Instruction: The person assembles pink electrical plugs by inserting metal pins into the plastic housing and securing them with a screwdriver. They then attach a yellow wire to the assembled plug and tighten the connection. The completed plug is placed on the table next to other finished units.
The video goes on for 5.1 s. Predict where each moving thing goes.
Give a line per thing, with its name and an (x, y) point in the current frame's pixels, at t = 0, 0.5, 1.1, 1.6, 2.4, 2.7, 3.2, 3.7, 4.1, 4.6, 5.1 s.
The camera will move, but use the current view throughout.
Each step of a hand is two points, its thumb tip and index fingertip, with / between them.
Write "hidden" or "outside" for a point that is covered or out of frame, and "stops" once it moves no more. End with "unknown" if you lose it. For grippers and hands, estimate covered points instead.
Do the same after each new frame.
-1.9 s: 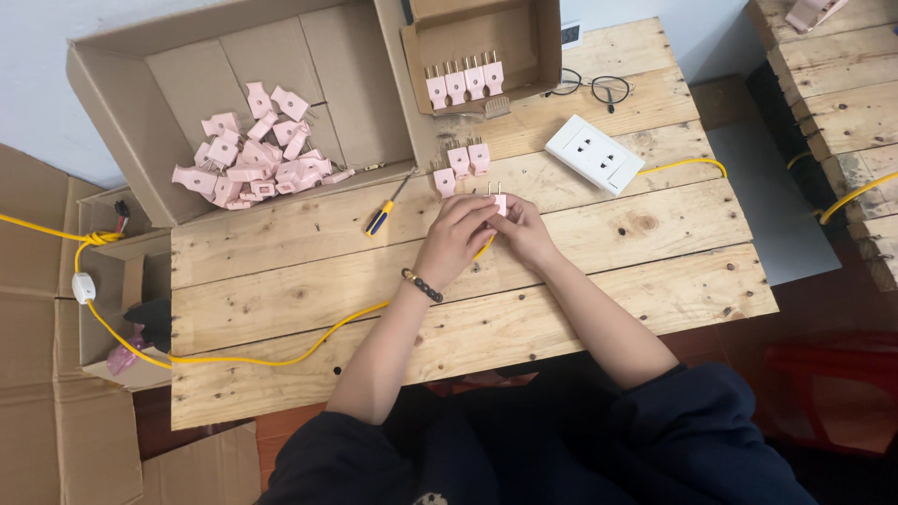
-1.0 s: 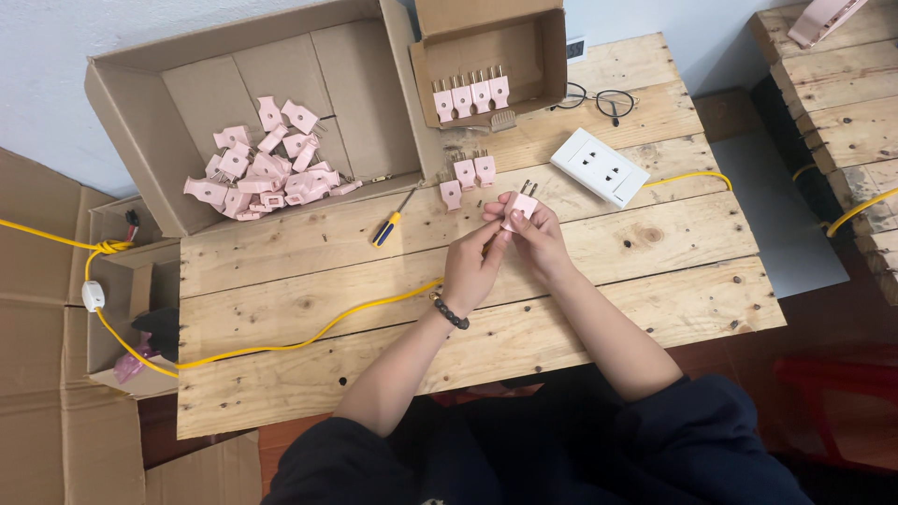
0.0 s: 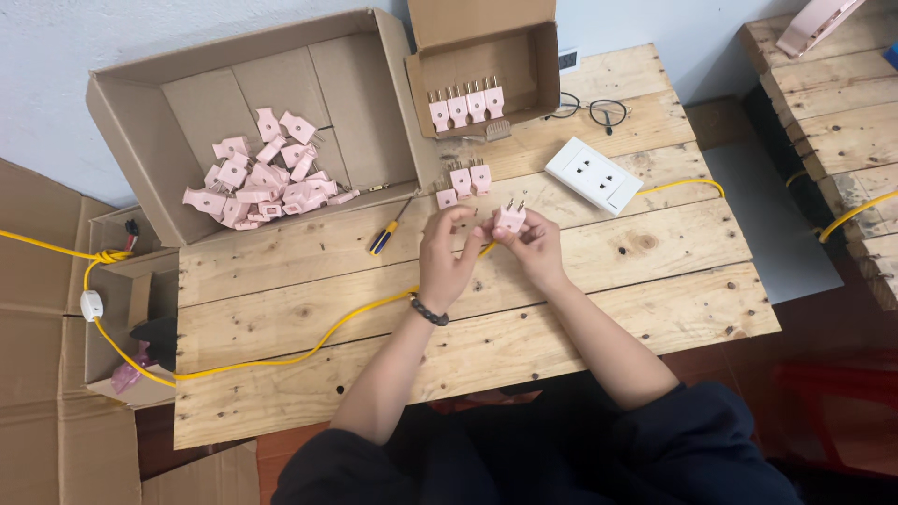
pink electrical plug: (509, 220) (486, 232) (478, 229) (516, 212) (508, 213) (508, 214) (488, 223) (488, 224) (483, 220) stops
yellow cable with inline switch: (267, 361) (268, 393) (266, 401) (266, 354) (270, 359) (271, 361) (267, 389) (267, 389) (264, 395) (260, 388) (259, 387)
left hand: (476, 229)/(472, 212) (483, 226)/(487, 218) (476, 218)/(479, 214) (457, 220)/(461, 210) (477, 231)/(478, 227) (472, 233)/(478, 223) (486, 228)/(482, 223) (492, 227)/(485, 213) (489, 218)/(474, 201) stops
right hand: (489, 229)/(493, 212) (468, 247)/(468, 232) (466, 244)/(464, 236) (506, 216)/(507, 219) (500, 219)/(501, 216) (498, 219)/(499, 212) (478, 230)/(482, 219) (478, 232)/(479, 216) (478, 238)/(475, 210) (525, 193)/(525, 185) (513, 191)/(510, 191)

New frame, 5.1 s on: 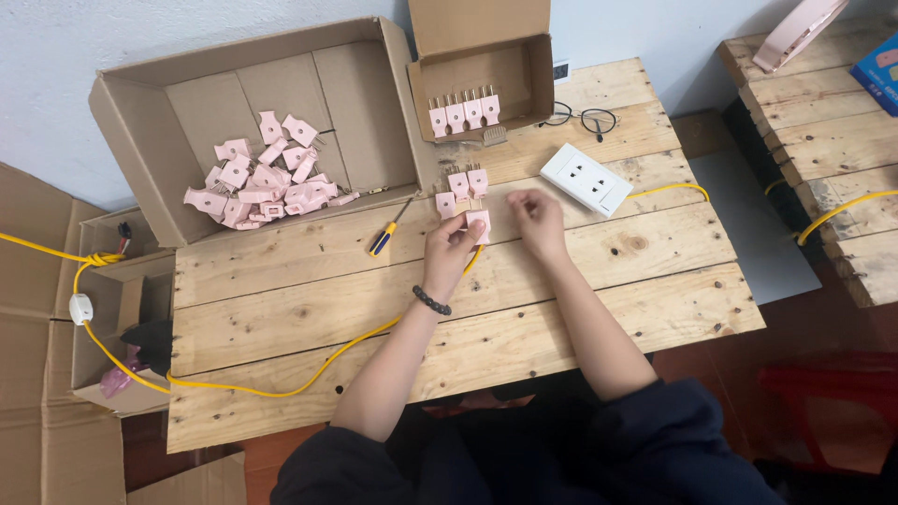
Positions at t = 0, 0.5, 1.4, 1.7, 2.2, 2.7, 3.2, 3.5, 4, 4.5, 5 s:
pink electrical plug: (478, 226) (474, 223) (479, 218) (505, 206) stops
yellow cable with inline switch: (260, 393) (259, 391) (262, 384) (263, 355) (266, 347) (267, 356) (270, 353) (271, 352) (271, 343) (269, 347) (267, 350)
yellow and blue screwdriver: (390, 230) (390, 230) (390, 230) (405, 227) (430, 222) (477, 234) (467, 235) (468, 233) (465, 227) stops
left hand: (483, 220)/(475, 207) (481, 219)/(474, 207) (474, 218)/(469, 207) (422, 237)/(421, 224) (433, 229)/(424, 217) (479, 239)/(475, 228) (468, 235)/(462, 237) (463, 230)/(459, 233) (465, 227)/(459, 222) (457, 228)/(444, 201) (453, 223)/(446, 205)
right hand: (512, 199)/(508, 199) (485, 218)/(478, 221) (476, 224)/(475, 214) (502, 210)/(496, 209) (504, 204)/(507, 198) (503, 213)/(508, 208) stops

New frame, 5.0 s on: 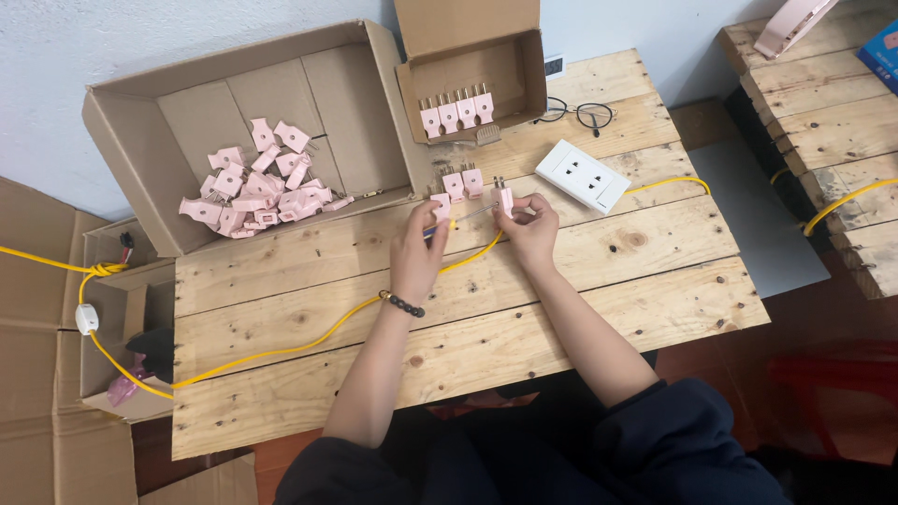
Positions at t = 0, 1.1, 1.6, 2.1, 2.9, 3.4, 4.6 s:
left hand: (444, 221)/(438, 202) (450, 228)/(461, 215) (440, 216)/(429, 193) (443, 215)/(439, 207) (464, 230)/(470, 217) (456, 230)/(459, 217) (465, 231)/(464, 216)

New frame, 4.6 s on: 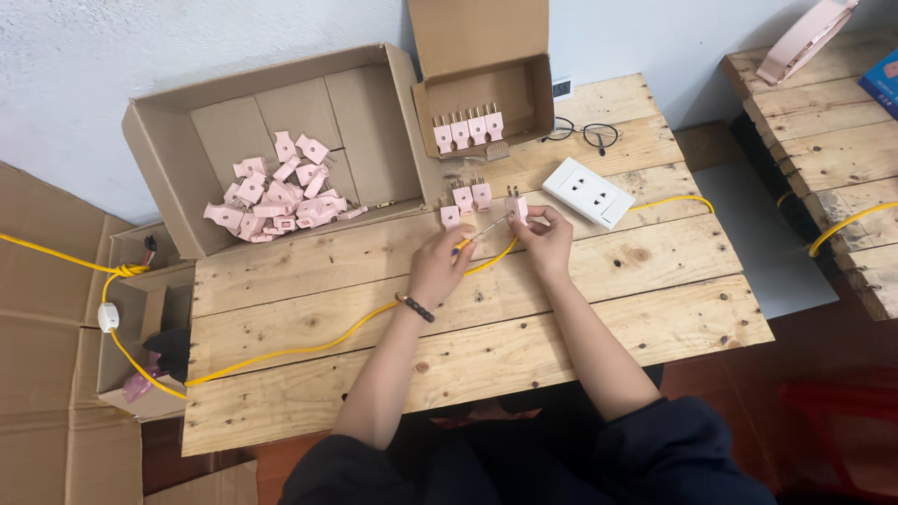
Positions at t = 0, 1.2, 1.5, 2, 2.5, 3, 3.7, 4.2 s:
pink electrical plug: (519, 209) (529, 210) (527, 216) (502, 255) (495, 247) (495, 249) (474, 242) (493, 238)
yellow cable with inline switch: (276, 353) (294, 367) (292, 377) (285, 412) (284, 411) (282, 410) (272, 401) (286, 369)
yellow and blue screwdriver: (467, 241) (412, 233) stops
white power socket: (588, 194) (588, 194) (588, 194) (588, 194) (588, 194) (586, 190) (497, 245) (507, 246)
left hand: (473, 244)/(473, 230) (513, 277)/(523, 256) (496, 253)/(489, 218) (502, 263)/(505, 240) (498, 255)/(497, 236) (498, 257)/(497, 238) (477, 246)/(477, 226) (501, 243)/(498, 222)
right hand: (511, 220)/(519, 208) (544, 203)/(524, 182) (541, 206)/(520, 197) (506, 218)/(496, 253) (560, 199)/(611, 164) (561, 202)/(600, 173) (496, 273)/(500, 219) (492, 275)/(494, 223)

